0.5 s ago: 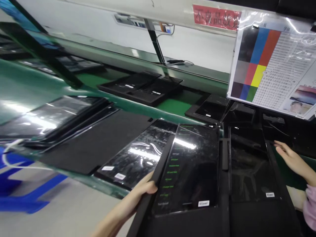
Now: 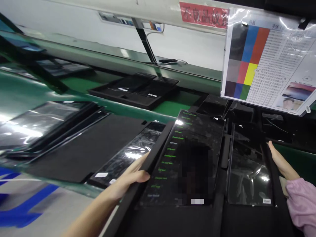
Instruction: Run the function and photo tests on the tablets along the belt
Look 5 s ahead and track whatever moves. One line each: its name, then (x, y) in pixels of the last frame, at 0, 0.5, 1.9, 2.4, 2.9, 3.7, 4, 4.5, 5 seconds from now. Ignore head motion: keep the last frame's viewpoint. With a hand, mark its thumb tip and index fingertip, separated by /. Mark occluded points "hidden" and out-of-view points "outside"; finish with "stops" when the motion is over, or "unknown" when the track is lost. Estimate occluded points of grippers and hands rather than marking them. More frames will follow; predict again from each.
black foam tray with two slots: (220, 184) (226, 184) (234, 184) stops
black tablet with white label: (189, 158) (199, 162) (207, 159) stops
black tablet with white label: (249, 165) (256, 171) (261, 163) stops
right hand: (269, 140)/(259, 143) (272, 148)/(271, 144) (269, 167)/(279, 142) (269, 176)/(279, 147) (274, 158)/(283, 137) (284, 167)/(298, 143) (284, 197)/(293, 160) stops

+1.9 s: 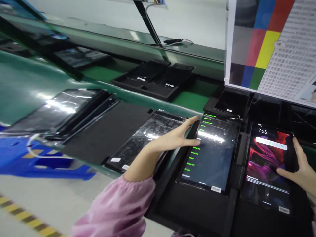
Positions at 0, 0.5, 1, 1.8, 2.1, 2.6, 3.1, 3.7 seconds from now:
left hand: (200, 140)/(199, 116) (191, 177)/(199, 131) (187, 136)/(184, 117) (220, 185)/(221, 147) (219, 170)/(217, 136) (201, 122)/(198, 118) (202, 122)/(205, 121) (202, 121)/(205, 120)
right hand: (277, 166)/(293, 139) (277, 178)/(294, 147) (285, 160)/(302, 138) (299, 175)/outside (292, 203)/(310, 166) (290, 200)/(310, 164) (291, 200)/(308, 164) (293, 189)/(311, 159)

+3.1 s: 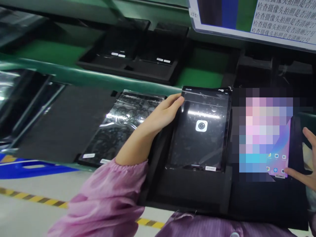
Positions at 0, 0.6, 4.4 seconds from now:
left hand: (182, 97)/(188, 96) (182, 96)/(187, 94) (196, 144)/(199, 138)
right hand: (284, 164)/(306, 131) (288, 155)/(309, 125) (302, 131)/(304, 126)

